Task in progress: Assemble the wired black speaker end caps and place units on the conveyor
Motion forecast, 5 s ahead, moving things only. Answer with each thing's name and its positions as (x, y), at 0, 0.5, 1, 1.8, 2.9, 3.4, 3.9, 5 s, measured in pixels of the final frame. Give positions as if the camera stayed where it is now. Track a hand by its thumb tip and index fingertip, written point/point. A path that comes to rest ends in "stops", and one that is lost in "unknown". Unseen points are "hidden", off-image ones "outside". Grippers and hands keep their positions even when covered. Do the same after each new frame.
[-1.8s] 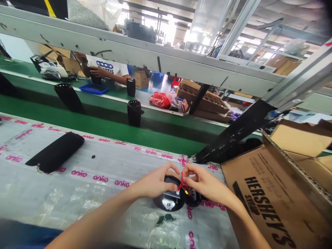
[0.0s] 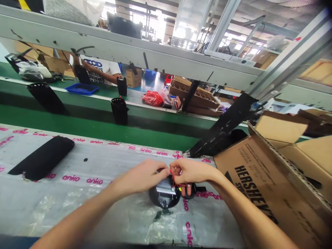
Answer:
black cylindrical speaker with wires: (165, 192) (165, 195) (167, 191) (170, 184) (170, 183) (170, 184) (169, 188) (168, 189)
left hand: (168, 176)/(167, 181) (163, 179)/(164, 181) (159, 178)/(152, 187) (164, 196)/(162, 198) (174, 201)/(174, 204) (173, 205)/(171, 209) (163, 171)/(161, 181) (174, 213)/(161, 170)
right hand: (175, 185)/(175, 180) (174, 178)/(177, 180) (158, 209)/(175, 174) (170, 201)/(170, 204) (181, 199)/(175, 200) (178, 203)/(178, 208) (178, 168)/(173, 176) (189, 201)/(180, 174)

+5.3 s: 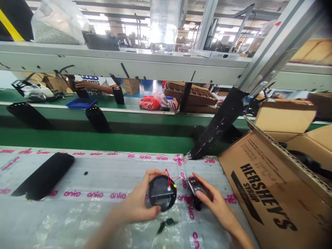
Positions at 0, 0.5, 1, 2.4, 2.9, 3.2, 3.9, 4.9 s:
black cylindrical speaker with wires: (162, 193) (167, 196) (167, 194) (165, 202) (166, 200) (164, 198) (163, 201) (162, 205)
black end cap with strap: (197, 189) (192, 185) (193, 189) (185, 191) (187, 190) (180, 195) (165, 199) (165, 203)
left hand: (160, 209)/(161, 175) (175, 183)/(175, 183) (174, 179)/(171, 178) (173, 188)/(174, 191) (173, 186)/(176, 190) (167, 189)/(173, 191) (156, 184)/(168, 181) (163, 238)/(166, 186)
right hand: (197, 189)/(190, 175) (204, 177)/(188, 171) (207, 187)/(193, 170) (195, 186)/(178, 171) (190, 196)/(182, 171) (177, 212)/(178, 171) (174, 199)/(175, 180) (169, 230)/(175, 187)

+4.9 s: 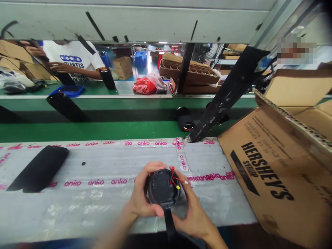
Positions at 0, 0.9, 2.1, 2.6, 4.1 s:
black cylindrical speaker with wires: (161, 190) (161, 188) (162, 192) (159, 193) (118, 105)
black end cap with strap: (164, 187) (161, 188) (166, 188) (167, 187) (115, 100)
left hand: (162, 222)/(164, 172) (145, 184)/(154, 175) (152, 174)/(167, 169) (152, 174)/(168, 171) (129, 113)/(120, 108)
right hand: (169, 209)/(173, 171) (176, 192)/(173, 179) (169, 204)/(175, 177) (179, 196)/(176, 180) unknown

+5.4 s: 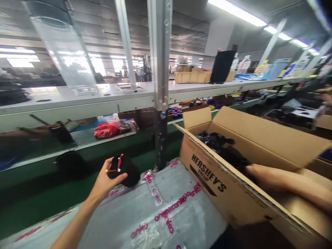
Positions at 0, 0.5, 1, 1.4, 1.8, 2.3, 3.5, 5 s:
black cylindrical speaker with wires: (123, 171) (121, 228) (116, 237) (117, 246) (120, 245) (117, 247) outside (115, 248)
black end cap with strap: hidden hidden outside (164, 210) (164, 212) (164, 212) (164, 212) (153, 225)
left hand: (127, 172)/(118, 159) (136, 241)/(112, 210) (122, 228)/(137, 210) (117, 247)/(130, 217) (121, 243)/(130, 218) (122, 242)/(128, 217) (117, 232)/(111, 233) outside/(122, 246)

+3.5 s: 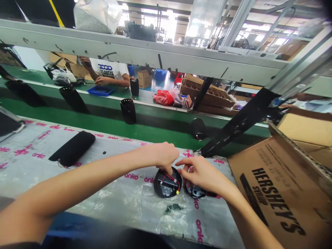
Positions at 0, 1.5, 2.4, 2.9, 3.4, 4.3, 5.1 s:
black end cap with strap: (196, 189) (195, 190) (196, 187) (198, 191) (202, 185) (196, 183) (192, 184)
left hand: (168, 173)/(165, 170) (174, 190)/(175, 184) (181, 188)/(179, 180) (180, 176)/(176, 175) (185, 180)/(186, 179) (186, 184)/(186, 179) (178, 179)/(183, 180)
right hand: (180, 171)/(173, 173) (204, 198)/(189, 176) (211, 184)/(185, 176) (198, 181)/(196, 179) (205, 181)/(195, 169) (204, 186)/(188, 164) (194, 197)/(186, 171)

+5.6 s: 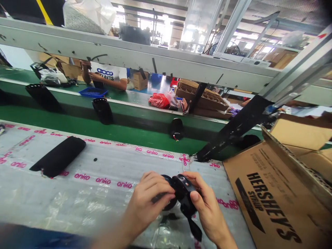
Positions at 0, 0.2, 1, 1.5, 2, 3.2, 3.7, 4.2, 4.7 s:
black end cap with strap: (185, 193) (188, 194) (189, 194) (185, 195) (178, 195) (173, 187) (170, 193) (167, 192) (167, 194)
left hand: (173, 193)/(175, 195) (172, 190)/(179, 193) (171, 190)/(179, 193) (170, 194)/(175, 194) (168, 194)/(174, 197) (170, 213)/(169, 170) (166, 216)/(168, 173) (156, 184)/(164, 173) (154, 185)/(163, 175)
right hand: (190, 192)/(180, 178) (196, 189)/(184, 179) (196, 197)/(186, 178) (187, 204)/(177, 176) (172, 217)/(176, 176) (174, 206)/(176, 174) (170, 211)/(172, 178) (168, 210)/(178, 183) (172, 204)/(178, 185)

